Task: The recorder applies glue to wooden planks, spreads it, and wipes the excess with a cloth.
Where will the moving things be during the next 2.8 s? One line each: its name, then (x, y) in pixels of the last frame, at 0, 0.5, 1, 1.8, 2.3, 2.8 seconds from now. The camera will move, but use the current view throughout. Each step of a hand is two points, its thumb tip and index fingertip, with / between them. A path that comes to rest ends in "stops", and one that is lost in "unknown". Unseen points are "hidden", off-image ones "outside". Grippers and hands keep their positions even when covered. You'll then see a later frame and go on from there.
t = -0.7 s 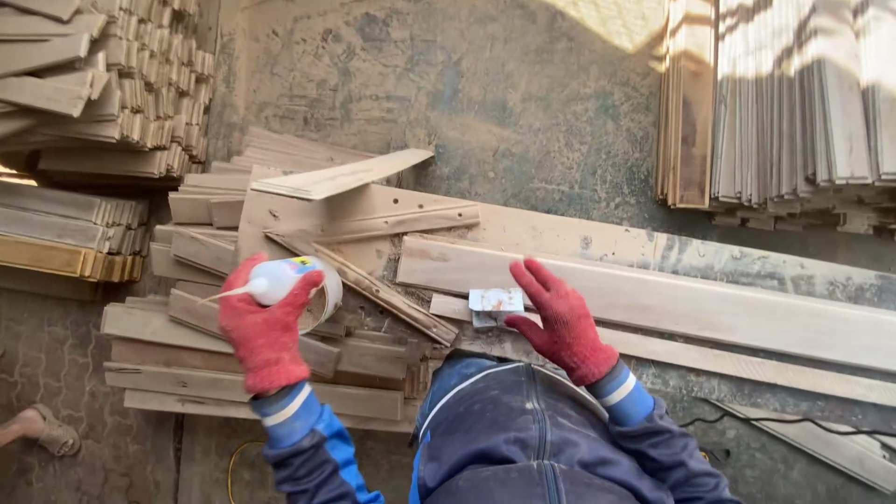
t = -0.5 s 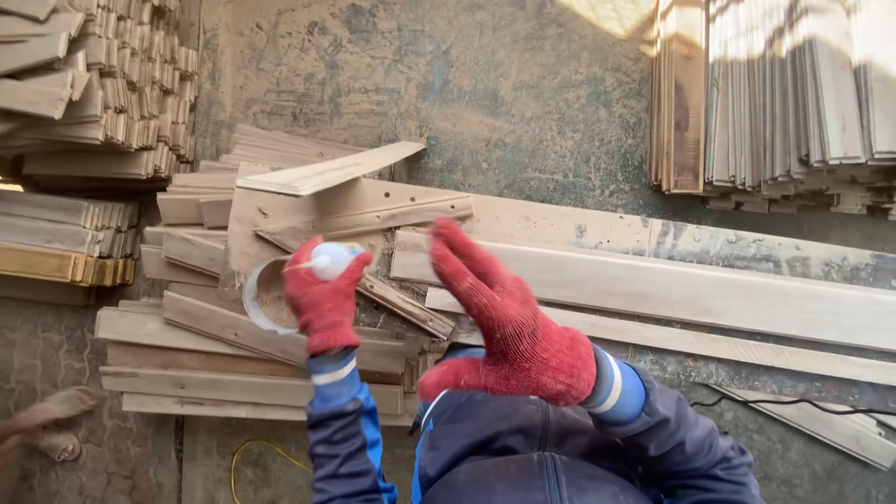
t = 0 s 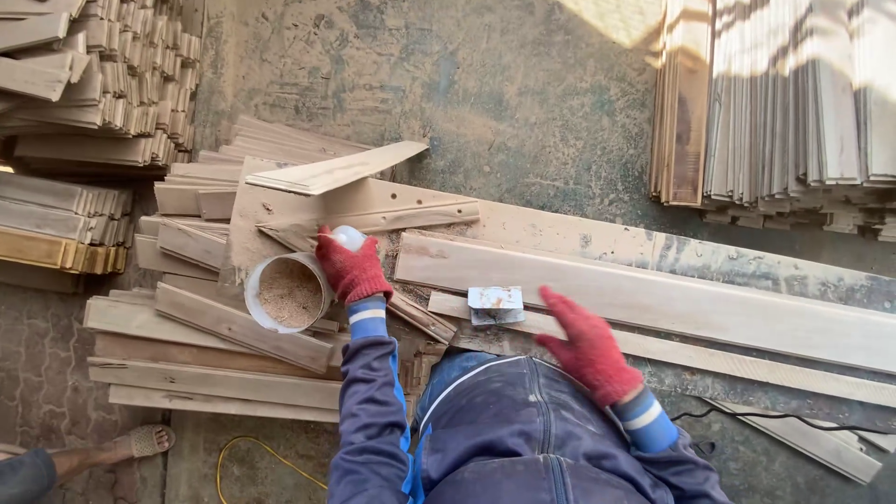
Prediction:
small folded white and gray sandpaper: (496, 302) (484, 302) (458, 243) (395, 275) (414, 237) (400, 297)
left hand: (373, 238)/(323, 227) (405, 282)/(391, 268) (409, 286)/(397, 271) (398, 283)/(393, 269) (402, 333)/(396, 323) (403, 333)/(398, 323)
right hand: (536, 342)/(542, 288) (504, 333)/(491, 288) (475, 242)/(474, 239) (421, 283)/(411, 273) (432, 264)/(417, 246) (432, 303)/(418, 288)

